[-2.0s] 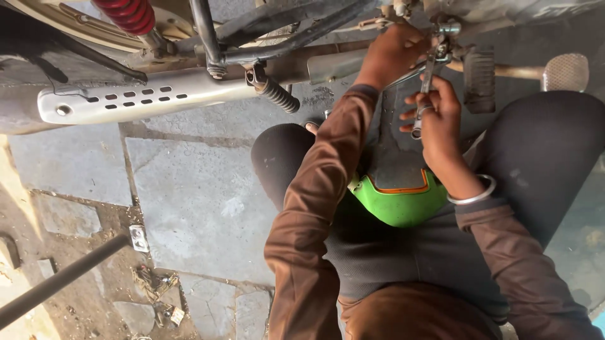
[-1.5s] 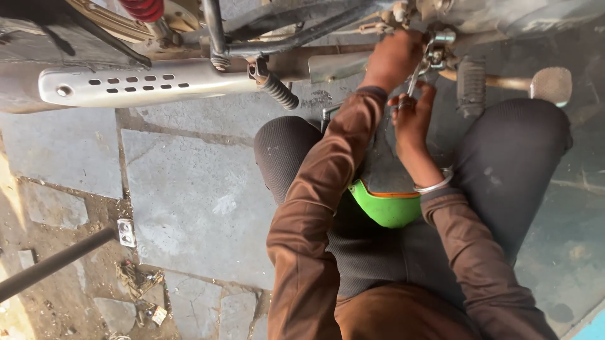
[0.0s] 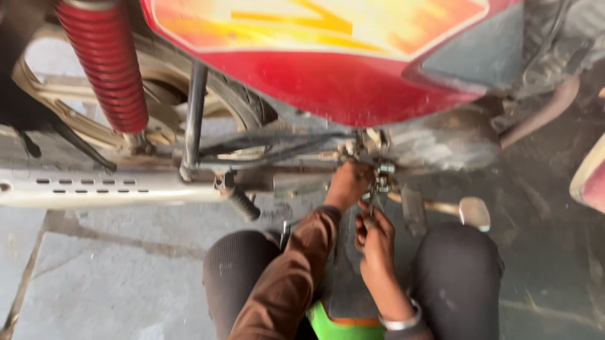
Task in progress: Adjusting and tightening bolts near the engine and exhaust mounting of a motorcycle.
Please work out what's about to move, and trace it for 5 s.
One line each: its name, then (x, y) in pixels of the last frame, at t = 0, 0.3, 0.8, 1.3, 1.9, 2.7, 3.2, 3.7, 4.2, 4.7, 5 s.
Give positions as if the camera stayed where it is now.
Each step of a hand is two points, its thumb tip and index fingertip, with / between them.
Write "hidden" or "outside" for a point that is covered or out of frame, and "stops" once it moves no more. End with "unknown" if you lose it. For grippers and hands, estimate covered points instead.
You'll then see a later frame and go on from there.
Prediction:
silver combination wrench: (372, 205) (375, 211) (366, 205) (369, 208) (367, 218) (367, 221) (368, 221) (369, 222) (367, 220) (371, 221) (375, 216)
left hand: (375, 175)/(374, 173) (375, 173)/(372, 171) (367, 173)/(365, 172) (357, 207)/(374, 226) (372, 202)/(371, 175) (346, 207)/(371, 207) (356, 212)/(370, 207) (358, 213)/(372, 208) (354, 210)/(368, 206) (359, 194)/(377, 195) (356, 200)/(375, 203)
right hand: (367, 219)/(360, 206) (371, 224)/(372, 212) (380, 210)/(362, 210) (377, 212)/(367, 205) (377, 216)/(372, 222) (372, 214)/(365, 206) (378, 227)/(375, 217) (387, 232)/(382, 223) (374, 211)/(374, 216) (375, 216)/(372, 216) (380, 206)/(375, 204)

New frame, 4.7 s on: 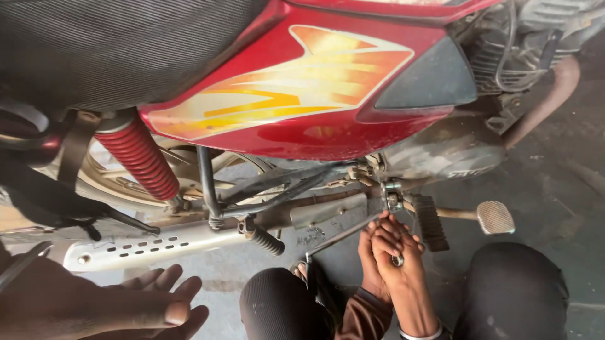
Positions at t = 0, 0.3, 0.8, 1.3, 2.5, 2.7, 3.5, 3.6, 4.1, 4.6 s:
silver combination wrench: (393, 227) (396, 221) (383, 213) (381, 238) (371, 232) (374, 231) (377, 223) (375, 223) (378, 234) (381, 231)
left hand: (377, 201)/(395, 199) (375, 207)/(394, 208) (355, 201)/(383, 211) (370, 207)/(374, 210) (381, 198)/(373, 189) (380, 196)/(373, 188) (380, 197)/(373, 188) (380, 196)/(372, 188) (379, 195)/(374, 190) (382, 218)/(376, 211)
right hand: (397, 220)/(393, 221) (400, 210)/(393, 209) (395, 201)/(397, 201) (381, 224)/(380, 232) (365, 239)/(365, 258) (368, 238)/(369, 256) (393, 222)/(383, 237) (390, 225)/(385, 237) (387, 230)/(387, 236) (393, 227)/(388, 235)

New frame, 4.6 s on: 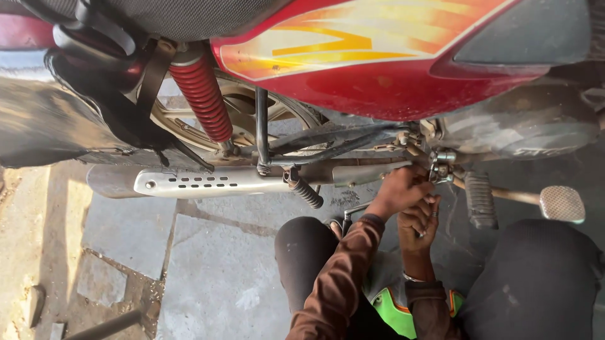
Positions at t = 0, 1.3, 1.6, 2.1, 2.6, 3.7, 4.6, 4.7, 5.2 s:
silver combination wrench: (427, 198) (424, 184) (428, 193) (428, 179) (430, 150) (413, 192) (419, 191) (420, 191) (413, 191)
left hand: (430, 186)/(424, 178) (419, 188)/(431, 189) (407, 178)/(434, 187) (410, 166)/(432, 182) (401, 135)/(441, 144) (428, 161)/(419, 150) (426, 154)/(416, 142) (423, 151)/(415, 143) (410, 177)/(428, 200)
right hand: (441, 196)/(434, 202) (430, 188)/(432, 192) (434, 188)/(434, 191) (445, 163)/(442, 163) (435, 151)/(439, 153) (407, 194)/(405, 200) (429, 185)/(415, 191) (433, 185)/(417, 186) (448, 188)/(407, 171)

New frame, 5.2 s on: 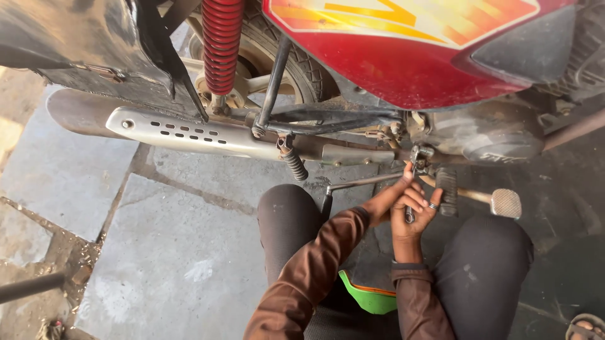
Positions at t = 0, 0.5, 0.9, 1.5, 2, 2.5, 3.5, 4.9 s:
silver combination wrench: (411, 187) (410, 187) (420, 165) (432, 181) (404, 210) (407, 206) (421, 203) (439, 142)
left hand: (412, 174)/(423, 197) (410, 176)/(414, 205) (399, 155)/(423, 168) (399, 150)/(398, 157) (417, 177)/(412, 172) (424, 172)/(415, 163) (422, 166)/(414, 163) (403, 165)/(405, 158)
right hand: (443, 189)/(409, 168) (435, 177)/(404, 165) (435, 146)/(416, 145) (460, 152)/(463, 171) (411, 192)/(406, 208) (413, 189)/(406, 204) (433, 192)/(422, 190) (458, 113)/(467, 112)

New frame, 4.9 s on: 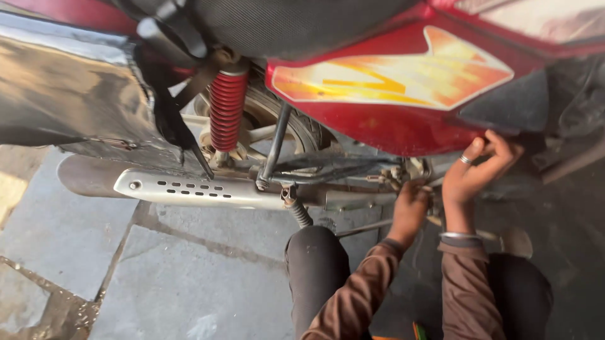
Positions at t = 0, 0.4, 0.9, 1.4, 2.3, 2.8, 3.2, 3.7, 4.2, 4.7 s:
silver combination wrench: (456, 168) (453, 181) (435, 235) (426, 234) (442, 217) (451, 172) (452, 171) (469, 196) (438, 227) (435, 229)
right hand: (470, 141)/(478, 139) (446, 169)/(443, 174) (437, 236)/(435, 227) (420, 234)/(422, 228) (440, 203)/(437, 197) (444, 160)/(454, 164) (449, 170)/(456, 169) (464, 195)/(473, 192) (434, 226)/(440, 226) (428, 228)/(435, 228)

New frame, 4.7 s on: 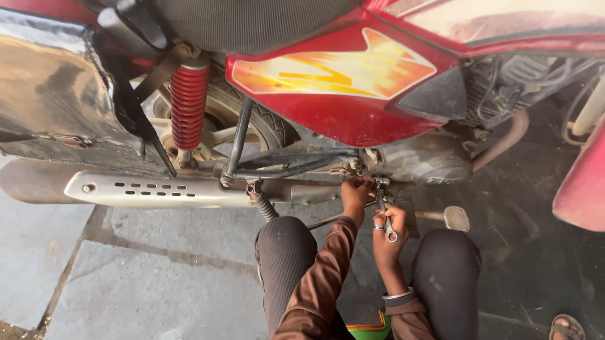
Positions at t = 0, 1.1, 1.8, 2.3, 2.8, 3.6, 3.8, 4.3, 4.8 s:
silver combination wrench: (386, 213) (395, 209) (396, 210) (381, 209) (373, 213) (392, 197) (392, 194) (399, 148) (404, 174)
left hand: (371, 180)/(371, 179) (379, 180)/(378, 177) (374, 177)/(377, 172) (374, 175)/(377, 170) (374, 175)/(376, 170) (374, 173)/(373, 168) stops
right hand: (380, 213)/(386, 213) (391, 210)/(383, 205) (390, 208)/(383, 205) (376, 212)/(374, 204) (370, 208)/(367, 203) (385, 194)/(384, 184) (387, 189)/(386, 180) (393, 145)/(401, 141) (399, 168)/(406, 170)

